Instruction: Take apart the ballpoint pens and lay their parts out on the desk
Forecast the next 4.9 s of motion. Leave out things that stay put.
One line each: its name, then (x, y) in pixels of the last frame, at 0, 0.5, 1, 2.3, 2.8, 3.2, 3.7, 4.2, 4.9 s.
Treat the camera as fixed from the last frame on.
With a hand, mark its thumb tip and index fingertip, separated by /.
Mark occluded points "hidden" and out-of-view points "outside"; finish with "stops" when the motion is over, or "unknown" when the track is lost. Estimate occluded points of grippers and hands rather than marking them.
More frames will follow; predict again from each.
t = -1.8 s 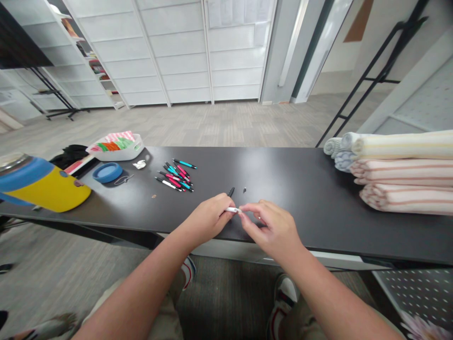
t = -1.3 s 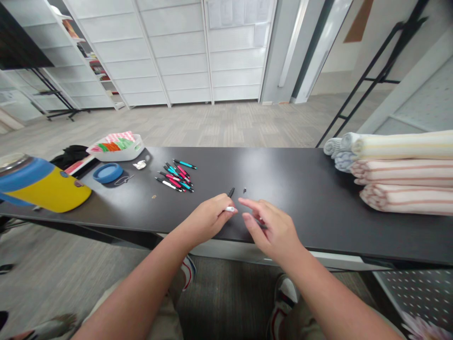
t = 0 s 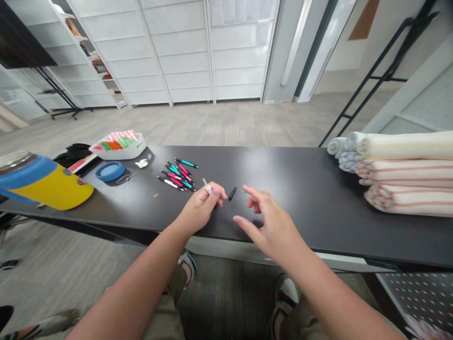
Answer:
white pen barrel: (209, 190) (210, 188) (210, 189) hidden (223, 189) (226, 189) (224, 189) (238, 195) (240, 197)
thin white ink refill: (205, 182) (210, 179) (211, 177) hidden (233, 182) (237, 181) (231, 180) (247, 190) (245, 195)
black pen grip section: (232, 194) (232, 194) (232, 194) (243, 195) (265, 189) (264, 195) (264, 198) (283, 195) (266, 202)
tiny pen spring: hidden hidden hidden hidden hidden (254, 191) (245, 192) (262, 183) (249, 194)
right hand: (238, 217)/(242, 190) (249, 203)/(245, 196) (244, 199)/(236, 186) (244, 198)/(241, 194) (254, 190)/(261, 188) (249, 192)/(252, 192) (246, 194)/(245, 194) (265, 185)/(263, 186) (250, 196)/(249, 196)

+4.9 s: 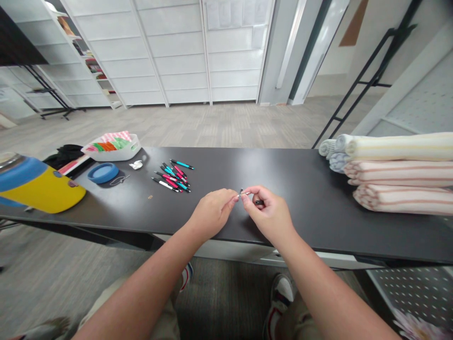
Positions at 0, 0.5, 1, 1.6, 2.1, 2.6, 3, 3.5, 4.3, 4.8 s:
white pen barrel: (234, 198) hidden hidden hidden hidden (236, 199) (235, 200) (239, 204) (240, 206) (241, 207)
thin white ink refill: (239, 195) (235, 185) (235, 185) (242, 191) (241, 194) hidden hidden hidden hidden hidden
black pen grip section: (258, 202) (268, 191) (260, 186) (259, 185) (253, 188) (246, 193) (246, 195) (249, 202) (247, 206) (250, 207)
tiny pen spring: (243, 195) (237, 183) (237, 183) (246, 190) hidden hidden hidden hidden hidden hidden
left hand: (237, 199)/(238, 204) (228, 192)/(231, 197) (228, 192)/(231, 197) (236, 198)/(237, 204) (237, 199)/(238, 205) (237, 202)/(237, 207) (237, 202)/(239, 202) (238, 206)/(241, 204) (240, 208)/(243, 208) (241, 210)/(244, 208)
right hand: (244, 197)/(243, 197) (257, 190)/(256, 186) (258, 187)/(255, 182) (259, 187)/(259, 178) (253, 192)/(253, 184) (246, 196)/(246, 189) (245, 198)/(245, 193) (247, 204)/(250, 204) (253, 208)/(253, 213) (251, 212)/(250, 211)

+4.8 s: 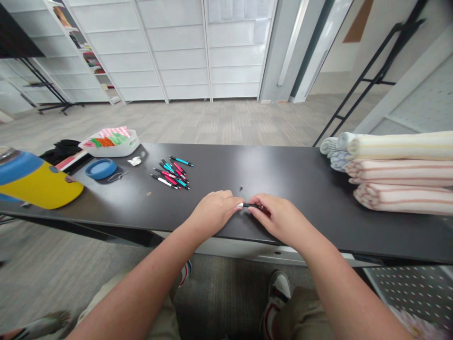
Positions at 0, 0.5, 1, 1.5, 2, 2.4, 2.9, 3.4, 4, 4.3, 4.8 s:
white pen barrel: (240, 205) (240, 206) (240, 205) (211, 189) (222, 191) (228, 194) (230, 197) (235, 201) stops
black pen grip section: (250, 205) (251, 206) (246, 205) (208, 168) (233, 183) (239, 189) (240, 195) (243, 201) stops
small metal pen tip: (241, 188) (241, 188) (241, 188) (241, 188) (247, 185) (249, 187) (249, 195) hidden hidden hidden hidden
left hand: (240, 207)/(243, 206) (241, 208)/(242, 206) (241, 208)/(240, 206) (213, 174)/(219, 176) (229, 193)/(231, 188) (233, 197)/(237, 193) (233, 201)/(238, 196) (235, 205)/(239, 201) (233, 203)/(239, 201) (236, 206)/(239, 203) (236, 205)/(237, 203)
right hand: (250, 210)/(250, 209) (250, 211)/(249, 207) (249, 208)/(248, 212) (245, 192)/(247, 184) (248, 185)/(248, 185) (251, 187)/(251, 186) (248, 196)/(250, 204) (250, 203)/(252, 209) (249, 208)/(251, 217) (251, 204)/(255, 216) (251, 202)/(260, 218)

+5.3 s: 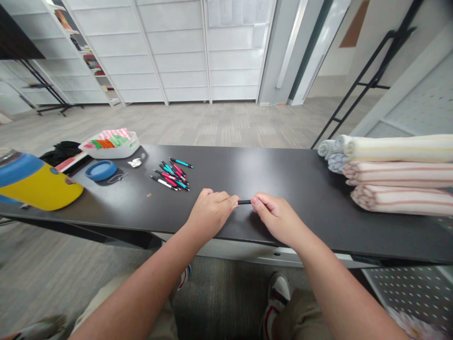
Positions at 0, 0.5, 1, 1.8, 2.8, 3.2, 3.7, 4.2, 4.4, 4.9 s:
white pen barrel: (236, 202) (235, 202) (232, 196) (198, 196) (220, 193) (243, 181) (314, 176) stops
black pen grip section: (244, 202) (243, 201) (253, 196) (210, 217) (231, 210) (249, 195) (315, 187) stops
small metal pen tip: hidden hidden hidden (215, 225) hidden hidden hidden hidden (318, 196) (318, 196)
left hand: (237, 205)/(237, 202) (237, 205)/(237, 202) (235, 202)/(230, 191) (197, 176)/(198, 196) (221, 184)/(222, 184) (233, 194)/(231, 188) (245, 214)/(246, 218) (237, 209)/(240, 213) (200, 188)/(210, 183) (174, 181)/(178, 178)
right hand: (251, 200)/(258, 214) (250, 201)/(259, 215) (263, 191)/(267, 211) (238, 213)/(242, 223) (234, 220)/(238, 223) (249, 201)/(255, 212) (313, 190)/(322, 198) (290, 187)/(300, 187) (260, 203)/(263, 201) (256, 204)/(260, 205)

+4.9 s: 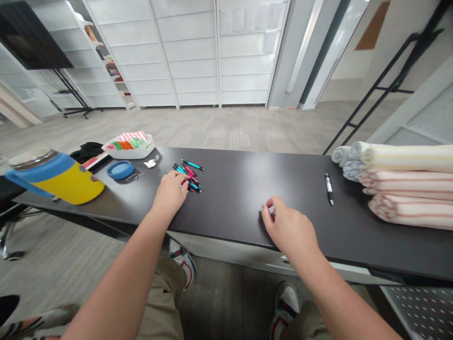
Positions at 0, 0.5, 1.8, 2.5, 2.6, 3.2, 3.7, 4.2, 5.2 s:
left hand: (187, 182)/(190, 180) (190, 179)/(191, 177) (241, 201)/(241, 203) (245, 207)/(244, 209) (245, 209)/(245, 204) (245, 208)/(243, 215) (236, 193)/(233, 206) (240, 198)/(235, 203) (242, 202)/(237, 197)
right hand: (266, 208)/(270, 209) (266, 209)/(269, 210) (271, 199)/(278, 223) (277, 195)/(282, 220) (275, 195)/(283, 218) (277, 195)/(281, 218) (267, 201)/(265, 209) (265, 202)/(264, 204) (266, 202)/(265, 203)

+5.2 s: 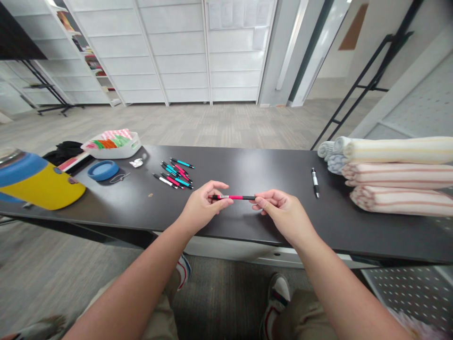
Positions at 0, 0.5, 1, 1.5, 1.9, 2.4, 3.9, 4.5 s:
pink and black ballpoint pen: (235, 197) (231, 197) (227, 192) (228, 193) (229, 192) (234, 200) (239, 205) (235, 204)
small metal pen tip: (256, 197) (254, 196) (262, 196) (267, 196) (281, 190) (285, 188) stops
left hand: (231, 199)/(227, 194) (226, 191)/(223, 197) (222, 187)/(221, 193) (223, 188)/(221, 193) (224, 188)/(222, 194) (232, 200)/(229, 199) (233, 209)/(237, 206) (237, 209)/(234, 208)
right hand: (255, 198)/(255, 199) (256, 197)/(254, 198) (266, 197)/(264, 197) (270, 196)/(270, 197) (285, 187)/(285, 182) (248, 202)/(248, 213) (249, 202)/(255, 218) (251, 203)/(245, 206)

